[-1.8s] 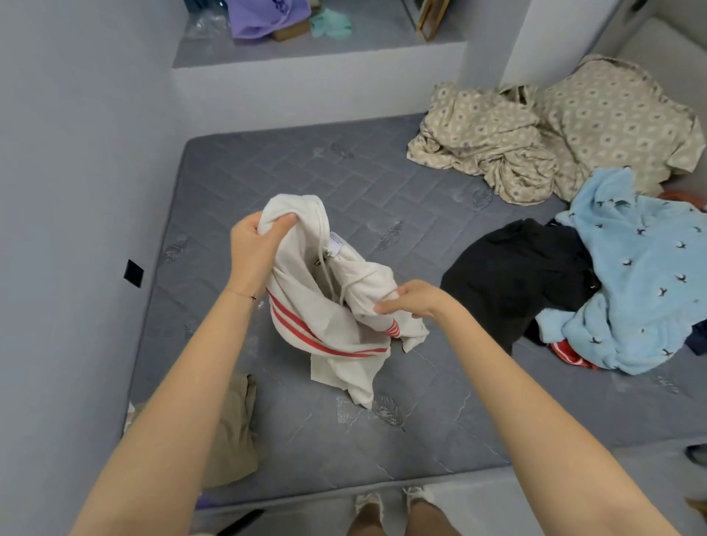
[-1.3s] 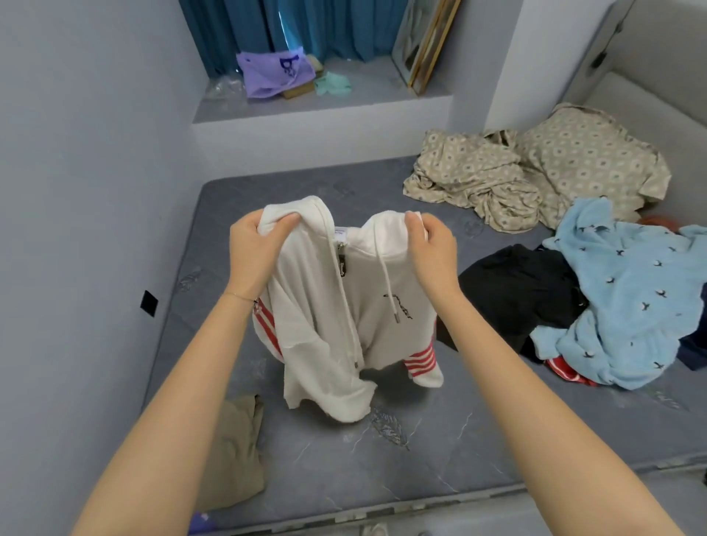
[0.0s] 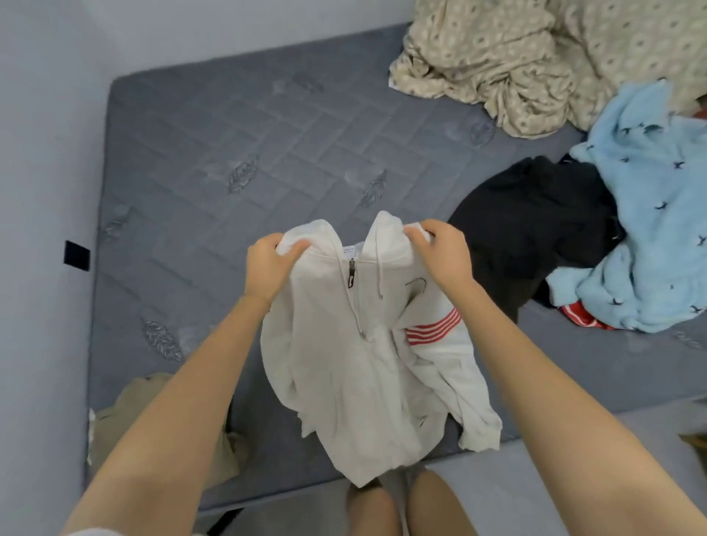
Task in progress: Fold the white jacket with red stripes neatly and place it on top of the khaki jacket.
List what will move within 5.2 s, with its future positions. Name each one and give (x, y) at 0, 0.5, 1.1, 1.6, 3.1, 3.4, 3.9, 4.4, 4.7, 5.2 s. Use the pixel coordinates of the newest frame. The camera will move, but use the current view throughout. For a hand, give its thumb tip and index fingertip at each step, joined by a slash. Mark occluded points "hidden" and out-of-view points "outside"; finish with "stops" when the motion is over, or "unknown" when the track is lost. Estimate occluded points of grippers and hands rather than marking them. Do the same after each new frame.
white jacket with red stripes: (367, 343) (358, 318) (369, 328) (369, 322) (420, 293) (438, 287) (442, 289) (430, 289) (414, 291) (378, 318)
left hand: (306, 241)/(283, 262) (309, 254)/(297, 243) (369, 279)/(357, 262) (410, 269)/(407, 257) (499, 237)/(495, 238) (543, 264)/(539, 268) (540, 238)/(539, 241) (539, 255)/(527, 237) (489, 259)/(475, 236) (368, 285)/(353, 265)
right hand: (409, 228)/(416, 243) (373, 244)/(384, 236) (404, 286)/(420, 270) (432, 281)/(431, 284) (521, 275)/(522, 289) (544, 261)/(538, 269) (587, 284)/(586, 293) (590, 274)/(600, 259) (515, 265)/(532, 244) (402, 278)/(412, 251)

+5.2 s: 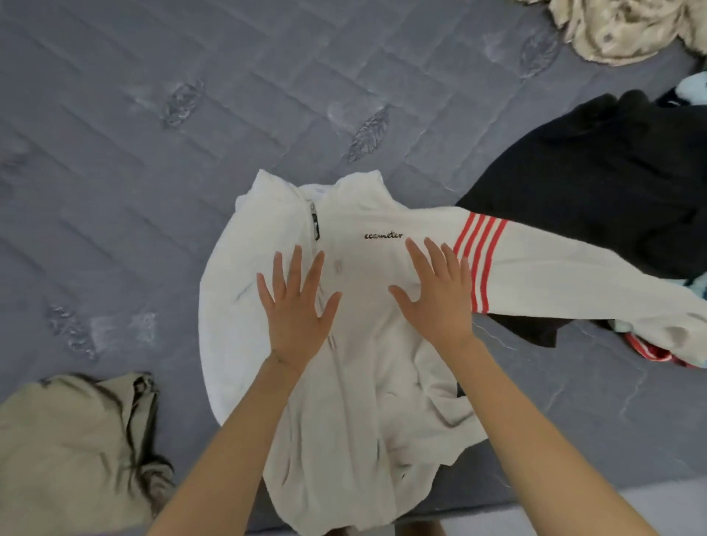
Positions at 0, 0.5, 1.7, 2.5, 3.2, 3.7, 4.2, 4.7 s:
white jacket with red stripes: (348, 343) (309, 349) (285, 336) (268, 327) (225, 343) (198, 365) (175, 381) (185, 388)
left hand: (337, 290)/(317, 256) (225, 331)/(199, 302) (181, 326)/(189, 338) (106, 320)/(112, 332) (82, 349)/(75, 366) (33, 384)/(48, 403) (18, 427)/(18, 440) outside
right hand: (391, 282)/(411, 239) (280, 308)/(290, 263) (193, 307)/(201, 311) (171, 293)/(178, 275) (93, 351)/(87, 334) (76, 336)/(79, 326) (8, 421)/(15, 415) (33, 392)/(39, 376)

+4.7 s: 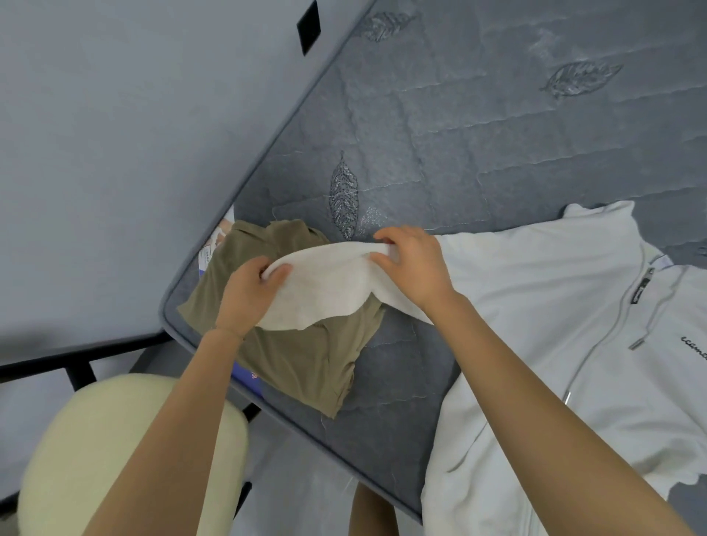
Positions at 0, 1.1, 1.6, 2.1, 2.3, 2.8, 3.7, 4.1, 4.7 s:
white jacket with red stripes: (574, 387) (612, 391) (630, 395) (627, 401) (599, 392) (672, 419) outside outside outside
left hand: (287, 265)/(270, 284) (471, 276)/(464, 249) (624, 322)/(607, 286) (685, 370)/(675, 342) (635, 374)/(655, 348) outside outside outside outside
right hand: (369, 255)/(374, 242) (514, 267)/(498, 258) (677, 320)/(684, 331) outside outside outside outside outside outside

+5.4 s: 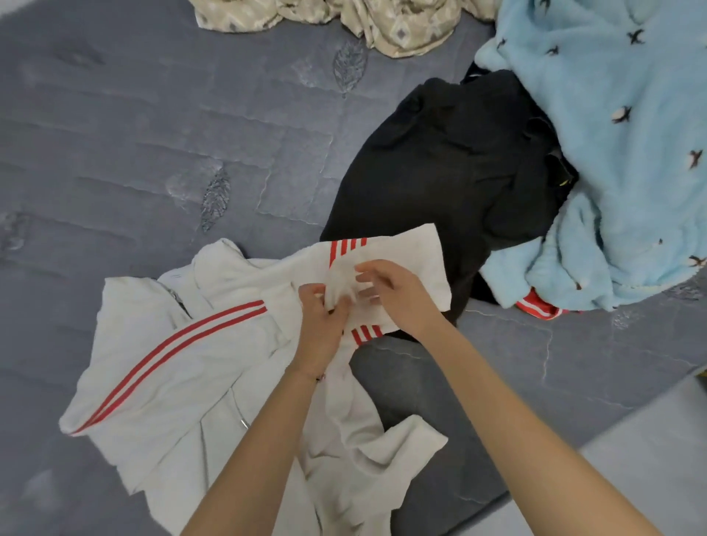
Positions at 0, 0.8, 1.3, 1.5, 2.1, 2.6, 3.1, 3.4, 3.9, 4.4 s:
white jacket with red stripes: (249, 392) (219, 418) (208, 448) (224, 452) (248, 452) (241, 499) (247, 465) (252, 453) (259, 466) (259, 461)
left hand: (351, 290)/(334, 281) (86, 421)/(100, 438) (177, 452)/(173, 417) (205, 501)/(205, 457) outside outside outside outside outside outside
right hand: (369, 277)/(355, 271) (234, 377)/(238, 336) (227, 423)/(236, 374) (285, 447)/(292, 396) (380, 480)/(396, 471) (445, 489)/(437, 487) (382, 529)/(383, 494) (404, 499)/(414, 463) (450, 482)/(448, 477) (441, 494)/(452, 474)

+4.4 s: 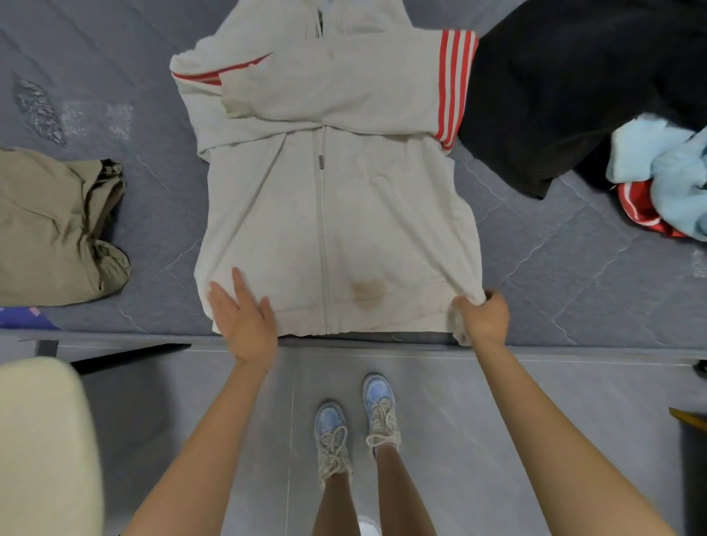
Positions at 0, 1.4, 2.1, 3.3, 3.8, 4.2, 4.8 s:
white jacket with red stripes: (331, 171) (290, 56) (306, 42) (307, 49) (309, 60) (297, 1) (308, 47)
left hand: (263, 302)/(234, 276) (193, 53)/(182, 52) outside/(185, 8) outside/(252, 3) outside outside outside
right hand: (460, 299)/(474, 296) (396, 21)/(406, 31) outside outside/(366, 7) (338, 21)/(344, 38) outside outside

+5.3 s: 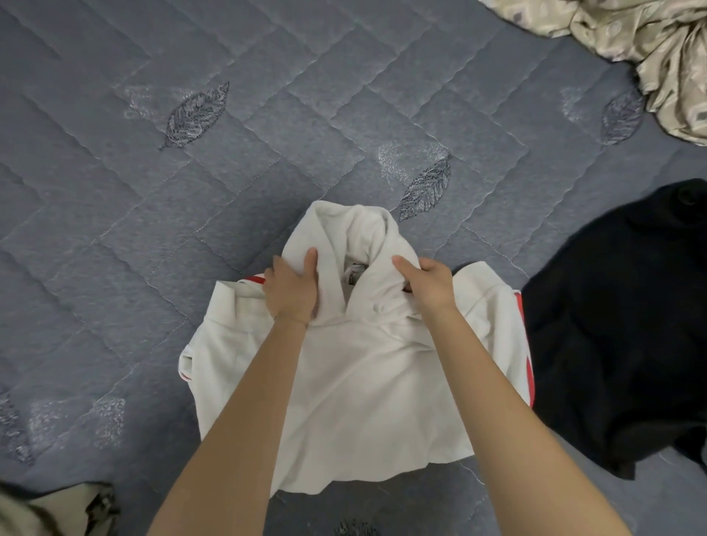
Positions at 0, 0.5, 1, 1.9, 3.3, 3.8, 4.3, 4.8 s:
white jacket with red stripes: (359, 359) (354, 340) (358, 369) (364, 373) (359, 388) (364, 381) (362, 377) (349, 399)
left hand: (308, 249)/(285, 259) (290, 197)/(293, 188) (337, 232)/(357, 250) (355, 257)/(357, 258) (332, 379)/(335, 370) (382, 385)/(362, 340) (405, 398)/(382, 348) (375, 429)/(366, 380)
right hand: (391, 259)/(403, 274) (440, 185)/(435, 188) (397, 217)/(381, 220) (394, 202)/(409, 202) (386, 380)/(391, 357) (424, 371)/(465, 325) (496, 361)/(508, 358) (464, 346)/(467, 357)

